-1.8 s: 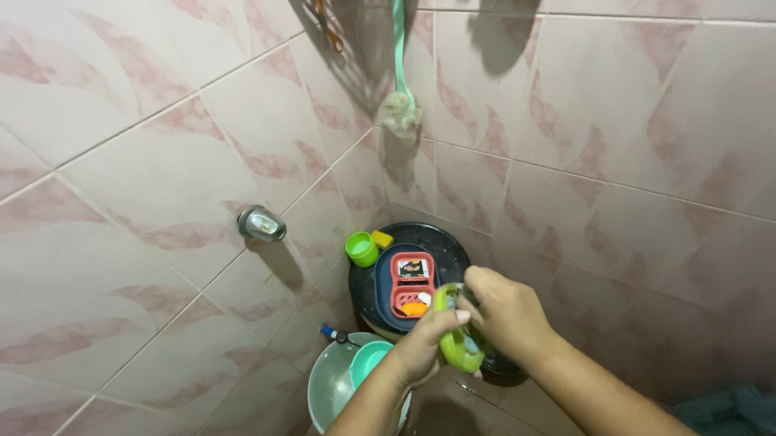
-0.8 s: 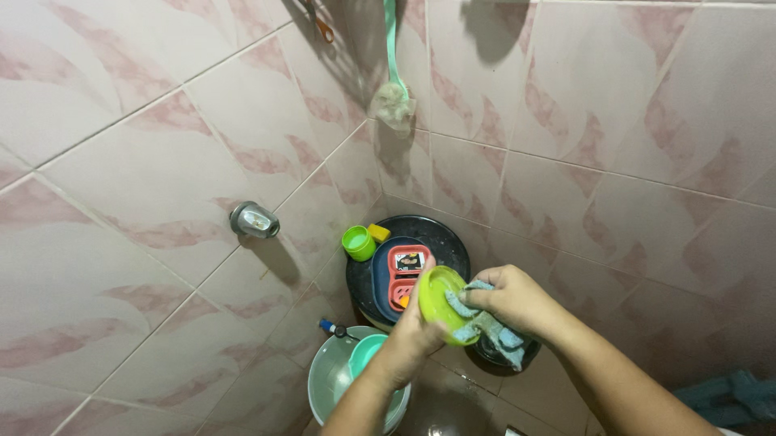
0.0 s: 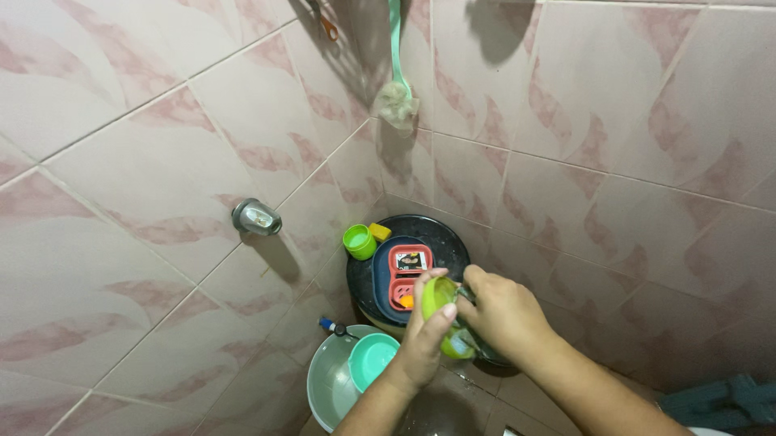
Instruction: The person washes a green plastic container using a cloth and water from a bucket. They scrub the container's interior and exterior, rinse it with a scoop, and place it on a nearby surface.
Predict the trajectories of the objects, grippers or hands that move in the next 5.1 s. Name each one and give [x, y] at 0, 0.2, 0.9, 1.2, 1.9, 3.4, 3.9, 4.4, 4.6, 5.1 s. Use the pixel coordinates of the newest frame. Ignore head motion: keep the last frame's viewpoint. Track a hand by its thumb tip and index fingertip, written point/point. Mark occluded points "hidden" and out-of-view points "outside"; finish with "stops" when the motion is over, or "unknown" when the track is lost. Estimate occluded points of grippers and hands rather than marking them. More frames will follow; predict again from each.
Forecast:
round lime-green plastic container lid: [446, 316] [451, 327] [449, 332] [453, 333] [443, 309] [448, 315] [455, 328] [459, 330] stops
light blue cloth: [468, 325] [466, 338] [463, 334] [467, 331] [501, 331] [469, 329] stops
left hand: [449, 312]/[444, 273] [448, 308]/[451, 275] [445, 305]/[468, 290] [445, 301]/[476, 297] [420, 278]/[453, 272] [450, 308]/[450, 274] [451, 307]/[464, 282] [447, 298]/[479, 296] [450, 298]/[483, 297] [438, 285]/[492, 310]
right hand: [458, 299]/[474, 290] [454, 300]/[463, 289] [451, 300]/[462, 287] [448, 299]/[463, 288] [474, 304]/[466, 303] [461, 303]/[475, 290] [458, 297]/[470, 284] [453, 294]/[469, 284] [458, 299]/[473, 286] [448, 297]/[463, 287]

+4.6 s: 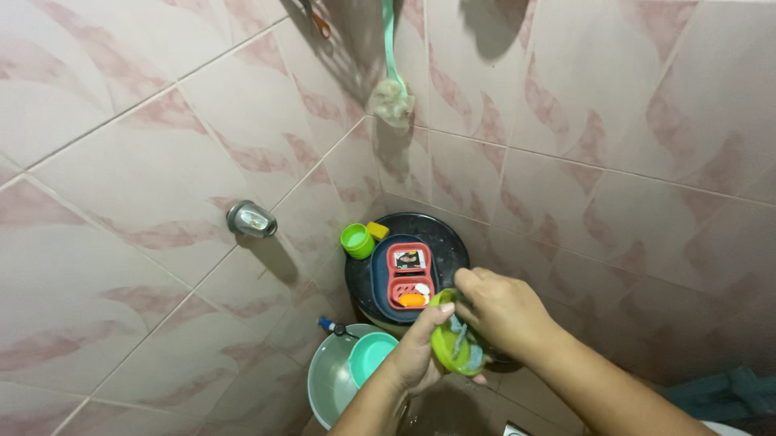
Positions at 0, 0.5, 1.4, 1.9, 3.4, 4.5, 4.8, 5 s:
round lime-green plastic container lid: [456, 335] [455, 340] [444, 321] [446, 317] [454, 329] [456, 321] [453, 325] [453, 330]
light blue cloth: [464, 337] [460, 335] [461, 322] [465, 319] [459, 327] [474, 328] [463, 329] [461, 334]
left hand: [446, 304]/[478, 303] [434, 292]/[488, 316] [441, 304]/[449, 274] [425, 285]/[459, 279] [434, 281]/[487, 307] [424, 295]/[451, 276] [445, 302]/[458, 281] [436, 292]/[476, 300]

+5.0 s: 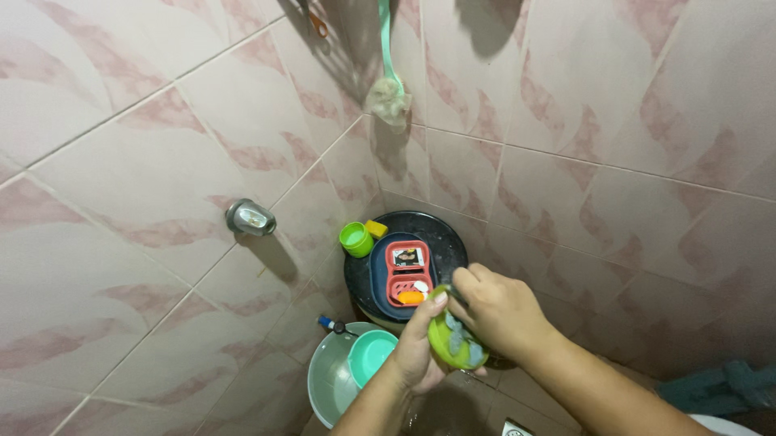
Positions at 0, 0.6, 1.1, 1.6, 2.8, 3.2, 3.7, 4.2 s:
round lime-green plastic container lid: [455, 331] [456, 325] [448, 323] [447, 314] [448, 319] [446, 318] [452, 330] [419, 296]
light blue cloth: [463, 334] [471, 330] [463, 335] [459, 313] [471, 318] [468, 315] [451, 327] [471, 280]
left hand: [439, 293]/[478, 302] [424, 301]/[454, 283] [450, 304]/[454, 273] [439, 298]/[448, 272] [440, 303]/[452, 272] [439, 305]/[449, 268] [441, 299]/[470, 289] [384, 279]/[416, 246]
right hand: [449, 303]/[465, 293] [461, 300]/[467, 289] [453, 300]/[463, 285] [449, 286]/[461, 280] [463, 285]/[466, 275] [460, 283]/[466, 280] [450, 295]/[445, 284] [471, 263]/[470, 254]

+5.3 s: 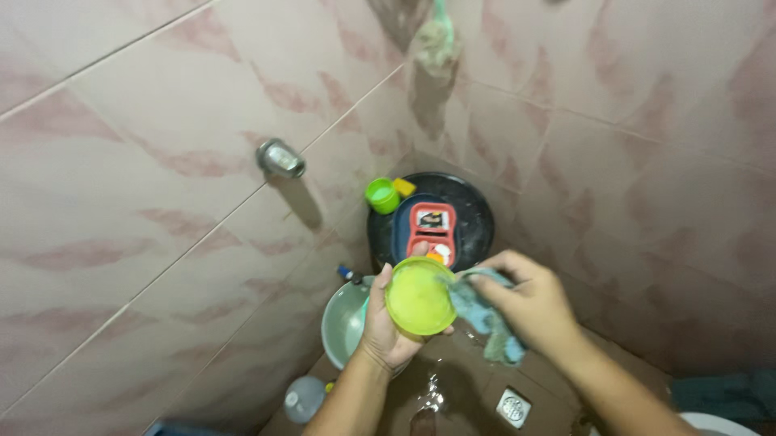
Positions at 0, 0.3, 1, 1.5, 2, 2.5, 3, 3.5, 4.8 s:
round lime-green plastic container lid: [422, 296] [421, 299] [425, 314] [438, 313] [465, 305] [452, 307] [427, 313] [445, 301] hidden
light blue cloth: [487, 317] [447, 316] [487, 314] [489, 335] [479, 298] [460, 313] [451, 333] [466, 323] [474, 324]
turquoise plastic water scoop: [375, 315] [375, 315] [375, 315] [375, 315] [375, 315] [375, 315] [436, 212] [424, 230] [479, 220]
left hand: [384, 265]/[425, 246] [389, 267]/[426, 249] [393, 299]/[408, 280] [410, 297]/[434, 278] [462, 304]/[463, 283] [460, 316]/[459, 302] [441, 315]/[441, 307] [453, 295]/[457, 292] [473, 313]/[473, 311]
right hand: [476, 281]/[473, 275] [422, 315]/[425, 299] [477, 274]/[476, 274] [493, 303]/[495, 301] [478, 296]/[480, 290] [466, 307]/[456, 297] [422, 258]/[420, 264] [436, 275]/[441, 280] [465, 274]/[465, 270]

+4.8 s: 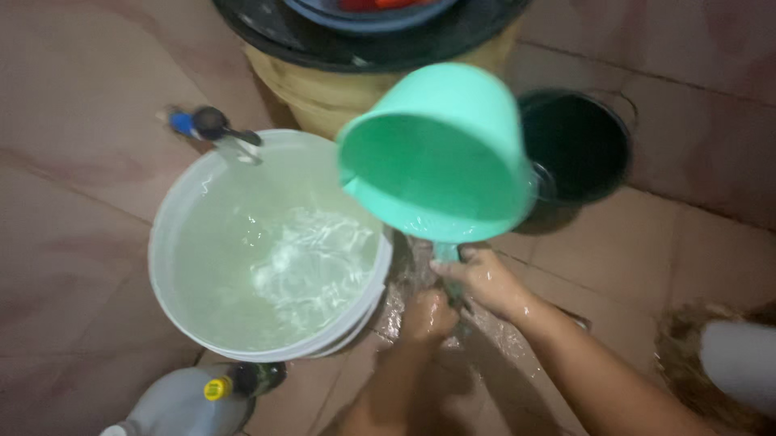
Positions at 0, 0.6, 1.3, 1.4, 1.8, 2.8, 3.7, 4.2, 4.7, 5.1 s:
round lime-green plastic container lid: hidden hidden hidden hidden [450, 252] [455, 301] [546, 338] hidden hidden hidden
light blue cloth: [460, 317] [476, 314] [471, 299] [470, 297] [467, 288] [457, 256] [578, 346] outside hidden hidden
turquoise plastic water scoop: [436, 157] [347, 158] [402, 160] [375, 161] hidden hidden hidden hidden hidden hidden
left hand: [454, 302]/[454, 297] [479, 282]/[463, 270] [461, 291]/[461, 292] [453, 273]/[457, 267] [447, 267]/[439, 257] [453, 266]/[449, 247] [559, 303]/[544, 233] unknown
right hand: [432, 256]/[430, 245] [396, 241]/[399, 239] [417, 239]/[416, 233] [408, 241]/[410, 234] [475, 207]/[470, 200] [458, 291]/[452, 278] [587, 409]/[568, 381] outside unknown

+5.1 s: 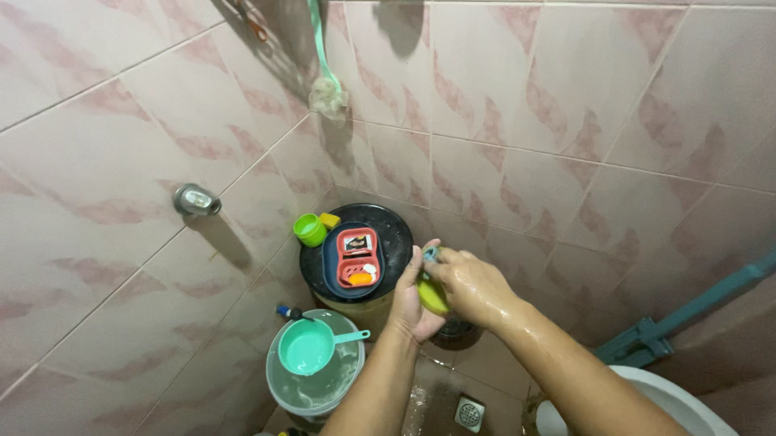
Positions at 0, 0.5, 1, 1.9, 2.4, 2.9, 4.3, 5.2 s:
round lime-green plastic container lid: [434, 288] [434, 272] [435, 251] [432, 241] [448, 242] [447, 255] [447, 265] [442, 265]
light blue cloth: [430, 258] [435, 241] [441, 297] [475, 235] [448, 241] [452, 262] [455, 270] [452, 257]
left hand: [413, 249]/[438, 241] [421, 234]/[441, 228] [412, 230]/[431, 224] [395, 214]/[431, 207] [437, 227]/[452, 207] [427, 236]/[438, 223] [429, 257]/[437, 238] [423, 249]/[431, 242]
right hand: [444, 288]/[425, 266] [444, 269]/[435, 255] [431, 282]/[427, 277] [476, 232]/[470, 222] [435, 252]/[437, 228] [460, 280]/[453, 276] [468, 294]/[454, 281] [468, 281]/[455, 270]

